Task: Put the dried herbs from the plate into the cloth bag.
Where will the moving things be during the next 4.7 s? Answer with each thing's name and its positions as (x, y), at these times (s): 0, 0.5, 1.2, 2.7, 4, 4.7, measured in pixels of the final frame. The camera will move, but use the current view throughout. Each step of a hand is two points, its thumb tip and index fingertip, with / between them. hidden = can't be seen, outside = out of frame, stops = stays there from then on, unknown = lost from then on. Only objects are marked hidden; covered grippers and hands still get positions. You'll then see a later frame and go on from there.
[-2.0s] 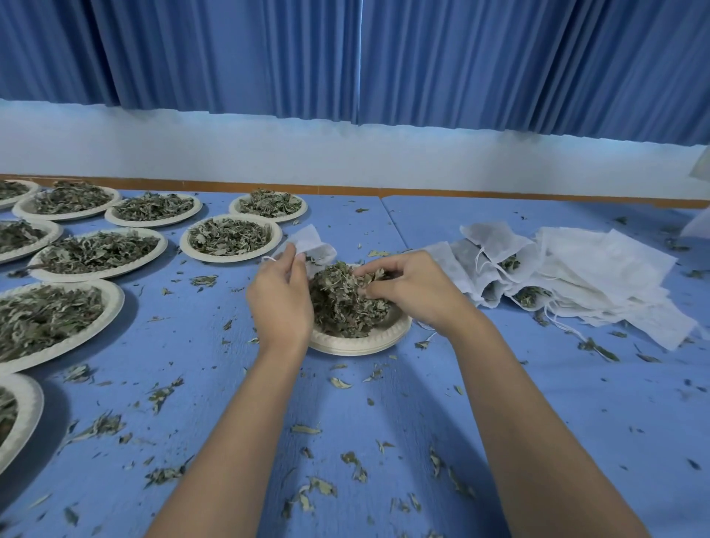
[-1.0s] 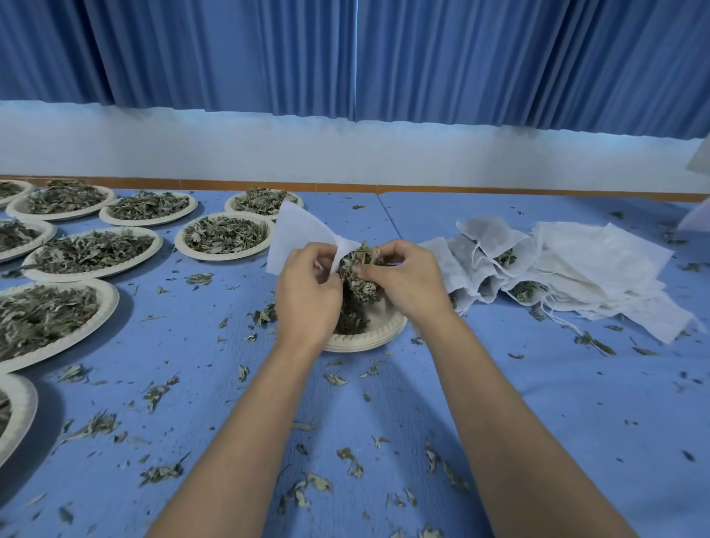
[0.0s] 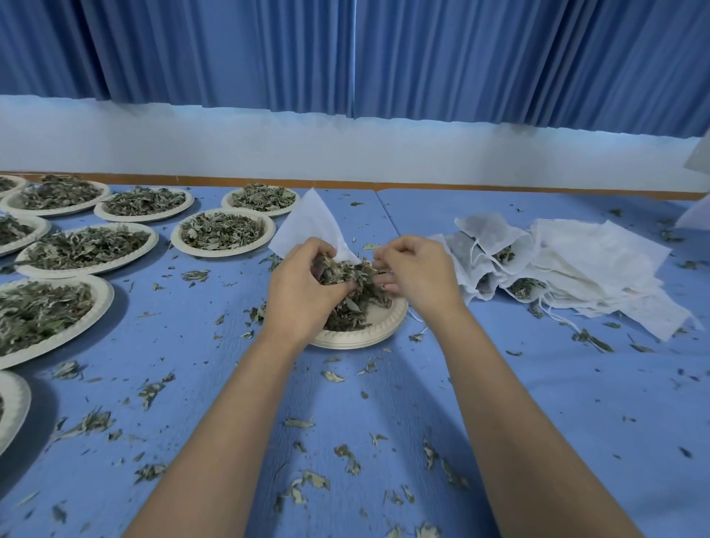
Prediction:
white cloth drawstring bag: (312, 227) (338, 233) (348, 237) (343, 238) (337, 244) (339, 255)
bunch of dried herbs: (349, 282) (340, 276) (335, 268) (342, 270) stops
left hand: (357, 283)/(337, 258) (346, 262)/(328, 252) (349, 257)/(329, 251) (351, 273)/(325, 266) (327, 263)/(325, 246) (349, 250)/(327, 245)
right hand: (383, 253)/(371, 257) (361, 254)/(357, 258) (358, 253)/(350, 259) stops

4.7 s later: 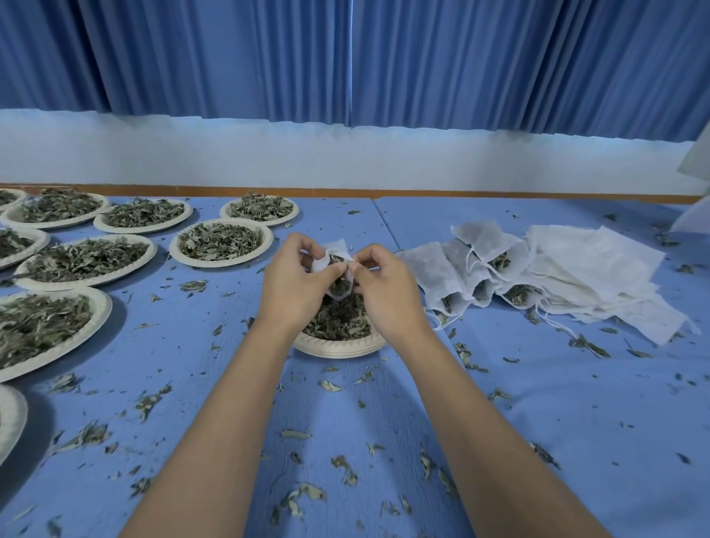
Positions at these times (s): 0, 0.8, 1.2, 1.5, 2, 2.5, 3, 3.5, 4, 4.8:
white cloth drawstring bag: (335, 264) (337, 267) (341, 267) (345, 279) (304, 247) (272, 225) (306, 257) (311, 256) (315, 269) (277, 269)
bunch of dried herbs: (338, 281) (333, 280) (338, 270) (326, 261) (304, 247) (273, 226) (304, 261) hidden hidden hidden
bunch of dried herbs: (336, 318) (336, 318) (336, 318) (336, 318) (336, 318) (317, 299) (324, 296) (328, 274) (330, 284) (323, 279)
left hand: (344, 259)/(323, 255) (330, 262)/(316, 262) (328, 259)/(329, 257) (344, 269)/(345, 271) (290, 236)/(292, 236) (257, 214)/(256, 217) (293, 244)/(294, 246) (304, 246)/(309, 253) (316, 260)/(319, 266) (336, 282)/(327, 266)
right hand: (352, 260)/(347, 268) (352, 262)/(348, 271) (327, 277)/(335, 248) (359, 274)/(351, 264) (334, 275)/(344, 250) (330, 312)/(326, 287) (354, 287)/(335, 275) (349, 266)/(338, 255) (347, 278)/(338, 272) (338, 260)/(340, 263)

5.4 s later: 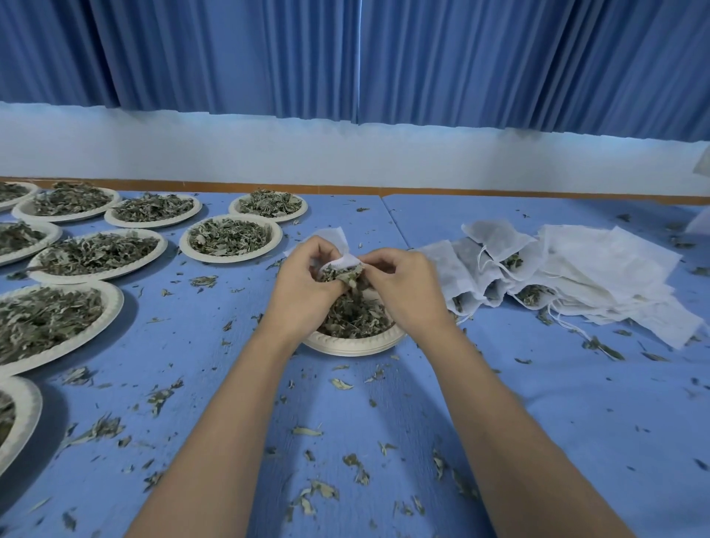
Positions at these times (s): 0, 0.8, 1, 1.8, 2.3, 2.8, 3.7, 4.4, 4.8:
white cloth drawstring bag: (335, 250) (348, 253) (343, 254) (348, 252) (344, 262) (332, 242) (354, 264) (354, 272) (354, 262)
left hand: (348, 279)/(340, 266) (354, 271)/(343, 259) (349, 279)/(341, 263) (329, 268)/(330, 262) (329, 266)/(327, 264) (319, 239)/(306, 248) (357, 250)/(359, 253) (360, 255)/(361, 259) (358, 251)/(360, 252)
right hand: (360, 264)/(352, 263) (366, 267)/(359, 269) (369, 270)/(360, 268) (357, 262)/(357, 268) (351, 267)/(350, 278) (347, 258)/(357, 251) (364, 255)/(352, 254) (347, 265)/(368, 246) (352, 252)/(364, 247)

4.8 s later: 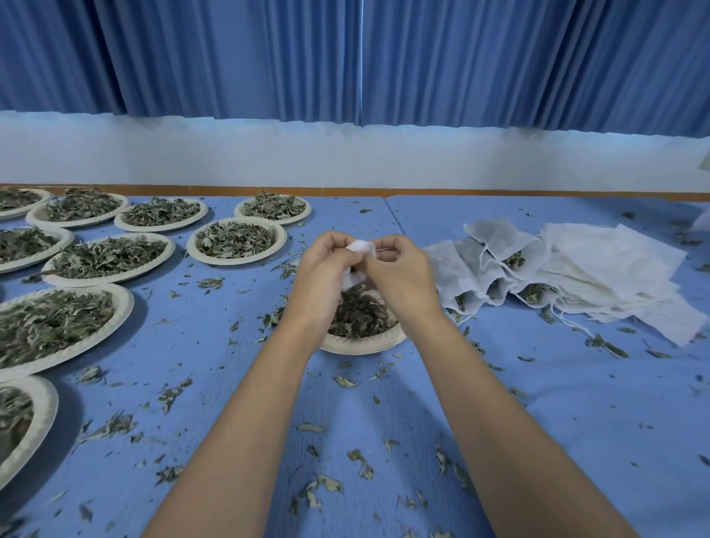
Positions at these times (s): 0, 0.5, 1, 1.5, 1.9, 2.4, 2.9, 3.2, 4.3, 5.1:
white cloth drawstring bag: (356, 263) (336, 264) (319, 257) (313, 251) (307, 249) (315, 258) (325, 263) (328, 262) (319, 265) (318, 259)
bunch of dried herbs: (358, 315) (358, 315) (358, 315) (340, 299) (331, 300) (331, 301) (333, 303) (354, 286) stops
left hand: (360, 252)/(362, 253) (326, 271)/(341, 254) (312, 253)/(306, 253) (305, 244)/(296, 246) (297, 238)/(290, 242) (309, 242)/(303, 244) (316, 250)/(321, 245) (323, 248)/(326, 250) (353, 283)/(357, 271) (353, 261)/(366, 261)
right hand: (355, 253)/(366, 248) (345, 263)/(356, 260) (327, 270)/(343, 246) (355, 295)/(354, 269) (333, 288)/(328, 289) (340, 282)/(359, 294) (357, 302)/(349, 304) (365, 282)/(360, 275) (355, 288)/(351, 276) (353, 269)/(350, 268)

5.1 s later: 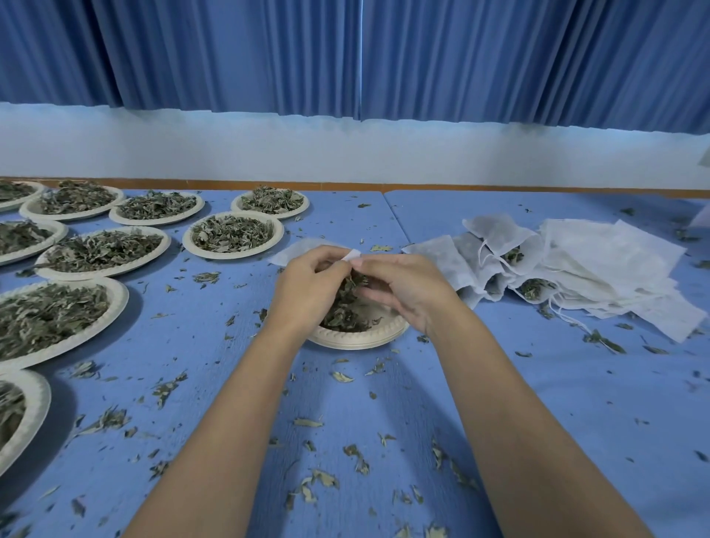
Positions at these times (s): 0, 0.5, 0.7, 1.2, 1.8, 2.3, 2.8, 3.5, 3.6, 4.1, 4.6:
white cloth drawstring bag: (315, 253) (332, 244) (328, 253) (319, 252) (351, 261) (357, 262) (318, 247) (290, 248) stops
bunch of dried herbs: (353, 283) (367, 263) (371, 272) (348, 265) hidden hidden hidden hidden hidden hidden hidden
bunch of dried herbs: hidden hidden hidden hidden (334, 312) (334, 312) (334, 312) (325, 292) (327, 293) (320, 298) (311, 300)
left hand: (351, 255)/(364, 255) (350, 260)/(374, 235) (363, 271)/(387, 244) (335, 265)/(352, 237) (343, 272)/(372, 247) (343, 268)/(370, 269) (314, 247)/(306, 228) (279, 236)/(275, 230) (279, 230)/(276, 227) (288, 231)/(284, 230) (281, 232)/(275, 229)
right hand: (351, 263)/(347, 262) (360, 245)/(359, 237) (361, 257)/(359, 249) (354, 264)/(344, 245) (356, 251)/(359, 253) (363, 254)/(374, 256) (336, 245)/(349, 249) (351, 289)/(342, 298) (360, 279)/(350, 288) (342, 282)/(349, 289) (303, 300)/(299, 286)

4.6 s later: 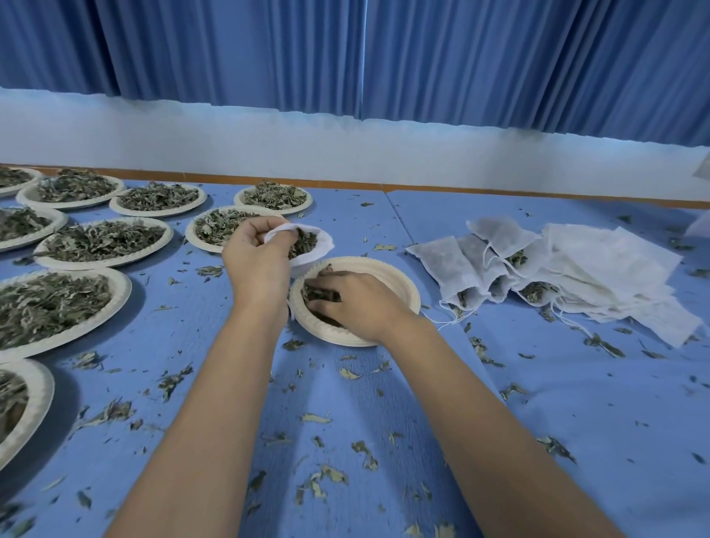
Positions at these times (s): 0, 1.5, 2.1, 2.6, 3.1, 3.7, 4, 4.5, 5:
white cloth drawstring bag: (302, 243) (319, 249) (329, 241) (323, 245) (328, 250) (330, 259) (329, 256) (326, 258) (349, 260)
bunch of dried herbs: (323, 295) (348, 300) (344, 309) (372, 266) (379, 274) (379, 272) (376, 268) (374, 282) (367, 270)
left hand: (291, 227)/(286, 224) (308, 238)/(305, 232) (316, 227)/(313, 226) (333, 241)/(336, 243) (359, 249)/(364, 254) (376, 275)/(360, 255) (375, 273)/(356, 253) (353, 285)/(355, 266) (356, 267)/(350, 259)
right hand: (309, 296)/(304, 282) (321, 313)/(348, 278) (360, 301)/(366, 314) (358, 261)/(359, 258) (367, 261)/(367, 263) (369, 259)/(368, 270) (380, 245)/(367, 254) (382, 252)/(373, 259) (371, 257)/(365, 258)

